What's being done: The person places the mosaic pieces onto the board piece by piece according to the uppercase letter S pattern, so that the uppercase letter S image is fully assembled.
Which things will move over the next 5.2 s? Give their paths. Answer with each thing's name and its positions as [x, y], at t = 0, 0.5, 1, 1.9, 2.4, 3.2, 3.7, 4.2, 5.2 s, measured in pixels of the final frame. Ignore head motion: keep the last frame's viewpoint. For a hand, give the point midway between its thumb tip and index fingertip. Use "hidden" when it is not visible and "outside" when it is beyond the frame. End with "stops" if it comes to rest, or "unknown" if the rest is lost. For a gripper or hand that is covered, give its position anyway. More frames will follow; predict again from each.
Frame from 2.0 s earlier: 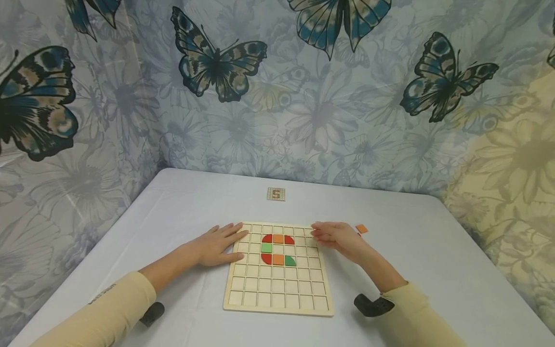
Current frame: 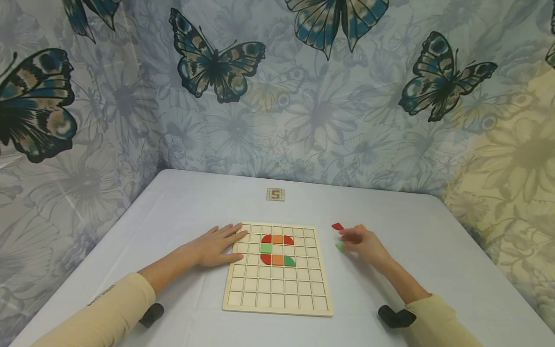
light green square tile: [343, 246] [342, 245] [347, 245] [329, 257] [318, 263] [299, 269] [293, 271] stops
right hand: [348, 241] [347, 244] [349, 247] [336, 255] [325, 261] [306, 269] [300, 271] [298, 270] [319, 243]

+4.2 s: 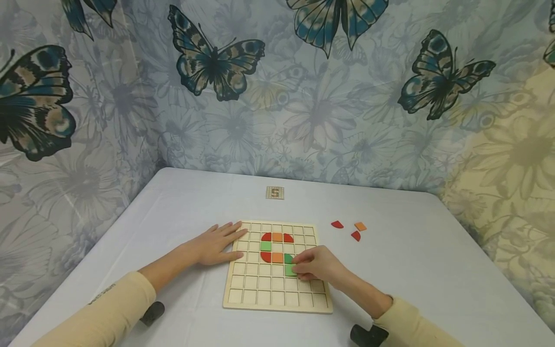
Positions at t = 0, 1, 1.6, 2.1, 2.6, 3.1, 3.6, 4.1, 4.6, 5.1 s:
red quarter-circle tile: [356, 235] [356, 235] [356, 235] [356, 235] [356, 235] [357, 234] [356, 233] [356, 232] [341, 246] [328, 258]
right hand: [298, 268] [319, 241] [353, 223] [368, 223] [370, 226] [363, 232] [359, 232] [360, 232] [347, 243] [335, 255]

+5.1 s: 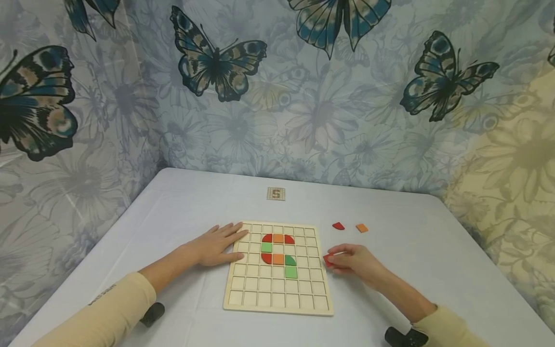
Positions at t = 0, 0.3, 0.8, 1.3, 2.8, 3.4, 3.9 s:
red quarter-circle tile: [329, 260] [322, 266] [312, 273] [302, 279] [292, 284] stops
right hand: [336, 256] [329, 263] [320, 271] [310, 276] [300, 283] [299, 282] [317, 251]

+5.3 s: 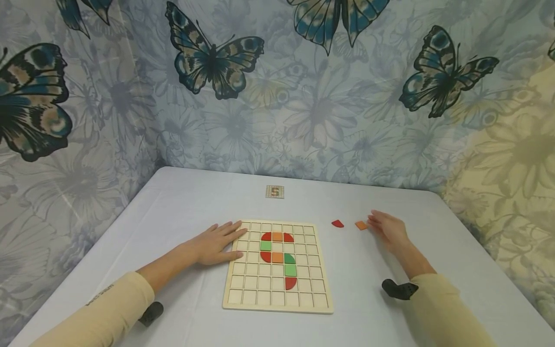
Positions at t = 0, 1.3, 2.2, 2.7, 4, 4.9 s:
orange square tile: [362, 226] [362, 221] [326, 236] [311, 246] [279, 268] [277, 278]
right hand: [380, 212] [368, 220] [332, 234] [317, 244] [286, 266] [282, 276]

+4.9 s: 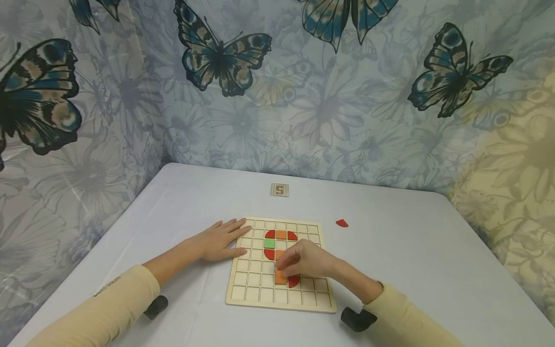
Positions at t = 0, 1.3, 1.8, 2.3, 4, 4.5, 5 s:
right hand: [286, 274] [286, 257] [310, 222] [338, 204] [349, 222] stops

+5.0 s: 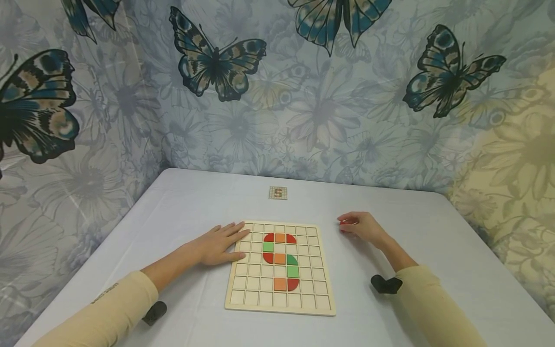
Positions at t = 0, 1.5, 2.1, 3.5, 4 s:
red quarter-circle tile: [343, 223] [299, 249] [281, 258] [268, 279] [268, 283]
right hand: [347, 225] [302, 247] [284, 255] [271, 278] [271, 278]

